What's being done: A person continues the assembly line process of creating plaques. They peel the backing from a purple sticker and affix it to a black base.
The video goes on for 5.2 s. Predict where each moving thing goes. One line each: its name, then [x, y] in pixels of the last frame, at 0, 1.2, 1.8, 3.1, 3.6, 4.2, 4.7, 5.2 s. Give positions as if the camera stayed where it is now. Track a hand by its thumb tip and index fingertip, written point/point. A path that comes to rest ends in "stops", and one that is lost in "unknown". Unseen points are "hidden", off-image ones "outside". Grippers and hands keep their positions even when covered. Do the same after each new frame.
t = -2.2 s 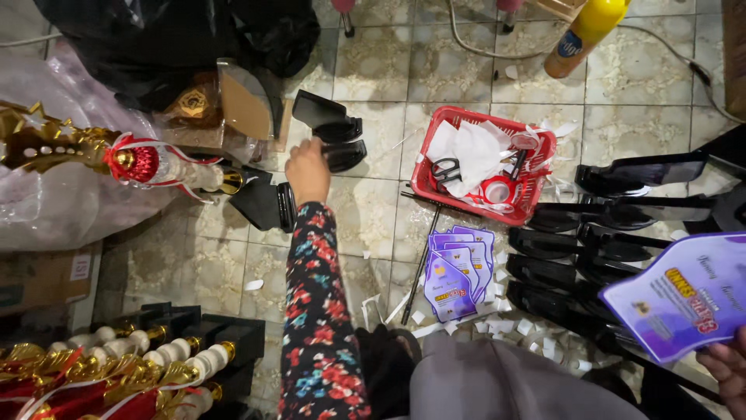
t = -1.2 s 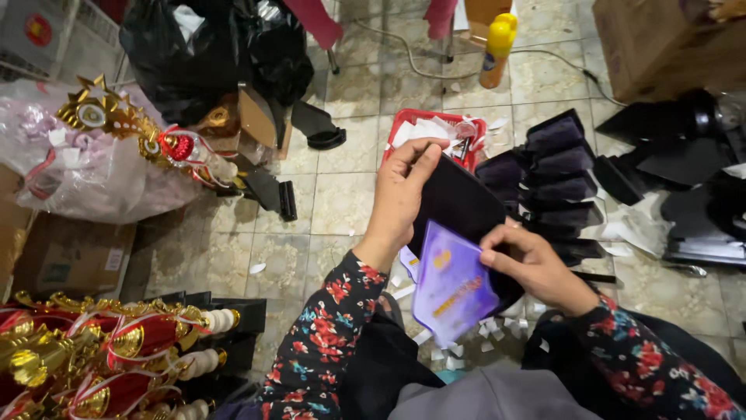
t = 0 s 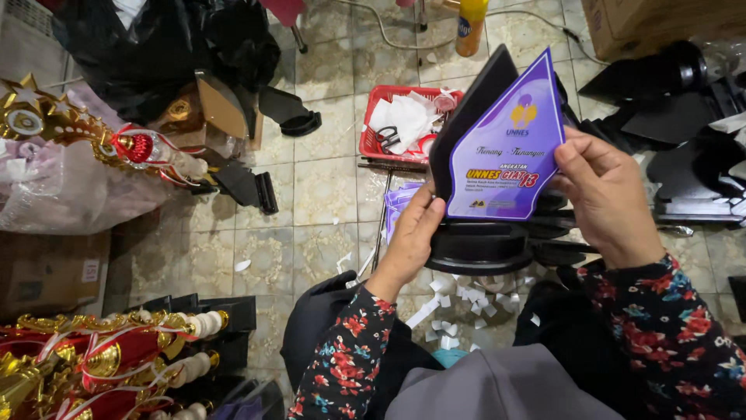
black plaque base: [478, 169] [483, 175] [485, 177] [498, 200] [507, 224] [468, 177] [462, 179] [440, 240]
purple printed sticker: [508, 149] [487, 161] [487, 162] [505, 190] [514, 213] [469, 161] [462, 168] [434, 244]
left hand: [441, 207]/[454, 190] [437, 212]/[453, 204] [441, 215]/[455, 200] [453, 233]/[457, 229] [474, 264]/[466, 241] [445, 219]/[443, 204] [441, 226]/[431, 203] [422, 239]/[424, 215]
right hand: [562, 154]/[554, 167] [539, 162]/[538, 167] [541, 163]/[540, 170] [519, 186]/[545, 140] [563, 157]/[557, 189] [485, 221]/[491, 193] [477, 225]/[483, 199] [470, 262]/[473, 238]

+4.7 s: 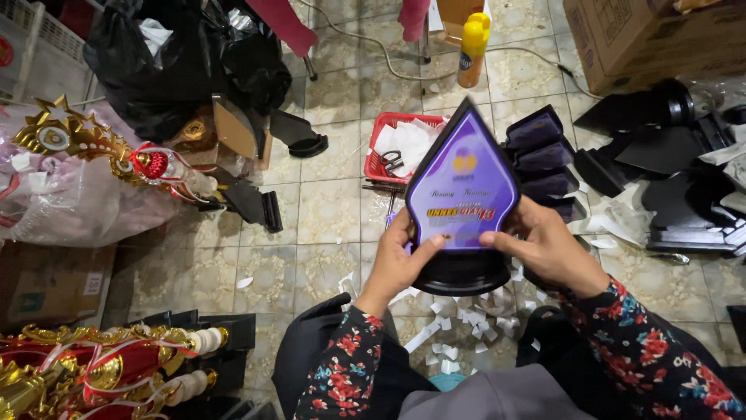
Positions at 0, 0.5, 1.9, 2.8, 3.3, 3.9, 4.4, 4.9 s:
black plaque base: [463, 201] [442, 259] [370, 232] [482, 230] [682, 208] [619, 246] [609, 224] [609, 224]
purple printed sticker: [463, 190] [436, 263] [369, 220] [479, 224] [679, 198] [622, 248] hidden hidden
left hand: [443, 245]/[434, 223] [425, 257]/[427, 234] [364, 229]/[364, 215] [424, 261]/[412, 211] [393, 259]/[395, 238] [405, 256]/[406, 239] [400, 256]/[402, 240] [396, 257]/[397, 241]
right hand: [478, 245]/[483, 221] [471, 282]/[473, 259] [439, 294]/[419, 276] [495, 239]/[507, 215] [687, 211]/[717, 208] [648, 253]/[657, 248] [644, 235]/[632, 220] [658, 235]/[636, 214]

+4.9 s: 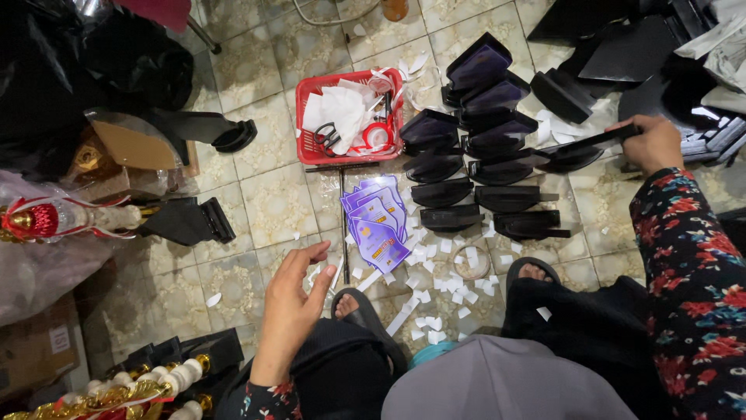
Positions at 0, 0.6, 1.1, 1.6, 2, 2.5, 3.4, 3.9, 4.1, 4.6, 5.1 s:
purple printed sticker: [380, 244] [380, 244] [380, 244] [387, 244] [372, 235] [328, 238] [430, 313] [426, 257] [407, 219] [398, 214] [403, 213]
left hand: [331, 275]/[331, 252] [319, 273]/[315, 248] [270, 314]/[262, 284] [220, 333]/[222, 311] [232, 330]/[230, 305] [340, 312]/[307, 258] [418, 312]/[414, 249] [408, 266]/[399, 244] [391, 246]/[382, 231] [384, 243]/[384, 237] [389, 246]/[388, 238]
right hand: [635, 151]/[609, 130] [672, 105]/[685, 90] [381, 256]/[368, 237] [399, 262]/[390, 225] [388, 237]/[388, 231] [371, 248]/[359, 236] [408, 286]/[426, 266] [406, 281]/[424, 260] [399, 265]/[407, 250] [384, 260]/[401, 244] [390, 258]/[408, 243]

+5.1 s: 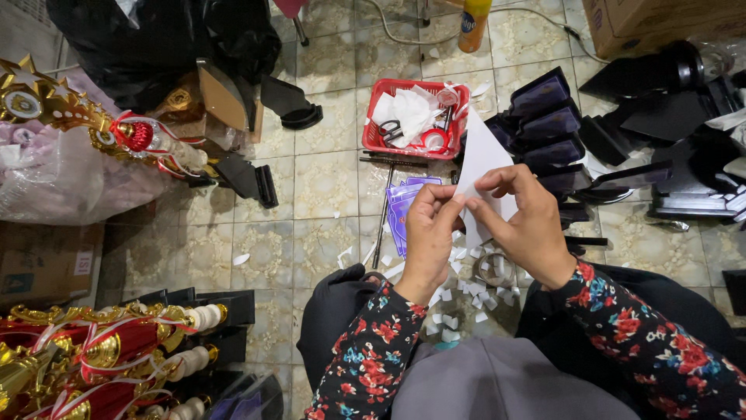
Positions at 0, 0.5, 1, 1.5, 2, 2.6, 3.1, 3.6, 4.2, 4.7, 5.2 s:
purple printed sticker: [483, 175] [484, 171] [472, 172] [490, 161] [494, 160] [449, 179] [459, 191] [485, 204] [502, 180] [493, 174] [487, 190]
left hand: [461, 203]/[460, 198] [461, 204]/[460, 200] [458, 205]/[455, 199] [474, 210]/[473, 204] [474, 210]/[472, 204] [442, 193]/[434, 174] [419, 189]/[420, 187] [459, 207]/[461, 192] [459, 210]/[466, 196] [453, 212]/[458, 195] [458, 218]/[466, 203]
right hand: [468, 206]/[488, 194] [471, 207]/[484, 194] [468, 202]/[473, 197] [482, 200]/[488, 203] [470, 203]/[478, 193] [457, 237]/[457, 211] [453, 245]/[454, 237] [473, 201]/[484, 180] [465, 201]/[472, 182] [462, 199]/[469, 194] [466, 200]/[473, 203]

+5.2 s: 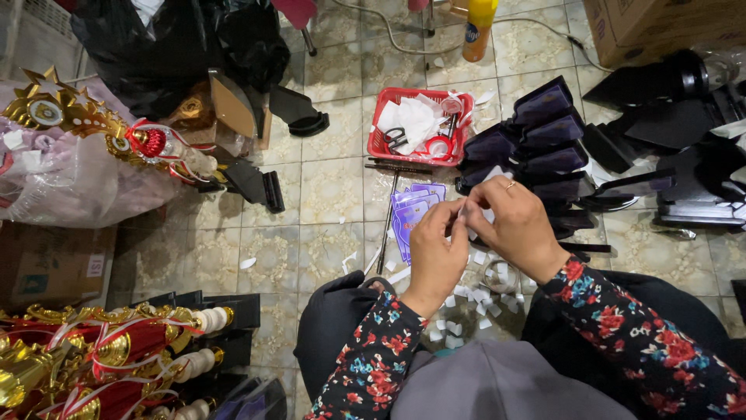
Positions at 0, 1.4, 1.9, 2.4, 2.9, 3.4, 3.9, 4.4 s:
purple printed sticker: [488, 196] [484, 193] [487, 191] [404, 146] [428, 152] [411, 151] [403, 147] [472, 175]
left hand: [460, 223]/[469, 208] [459, 223]/[467, 206] [442, 209]/[460, 205] [402, 197]/[365, 171] [420, 203]/[380, 169] [400, 187]/[398, 190] [385, 188]/[394, 189] [448, 204]/[458, 209]
right hand: [468, 205]/[475, 209] [467, 207]/[473, 207] [461, 215]/[460, 213] [477, 212]/[477, 208] [458, 214]/[452, 219] [467, 207]/[456, 213] [482, 195]/[468, 188] [458, 209]/[470, 193]

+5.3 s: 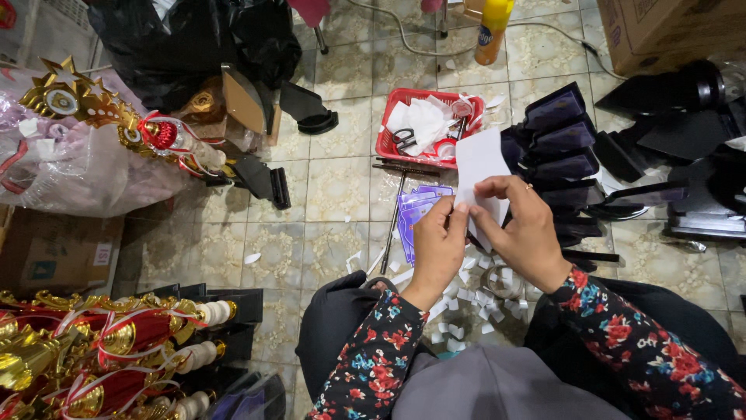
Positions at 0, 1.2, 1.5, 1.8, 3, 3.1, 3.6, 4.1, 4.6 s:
purple printed sticker: [481, 178] [482, 183] [479, 172] [484, 175] [460, 175] [460, 172] [492, 182] [494, 176] [495, 165]
left hand: [459, 212]/[470, 218] [469, 212]/[477, 209] [463, 210]/[468, 200] [471, 211]/[469, 196] [428, 210]/[417, 181] [415, 204]/[404, 179] [455, 209]/[457, 203] [461, 213]/[464, 207] [460, 207]/[463, 200]
right hand: [474, 213]/[482, 197] [487, 206]/[493, 208] [476, 208]/[487, 187] [474, 216]/[486, 197] [467, 225]/[468, 208] [462, 232]/[463, 221] [465, 215]/[475, 202] [467, 215]/[476, 200] [476, 200]/[480, 195]

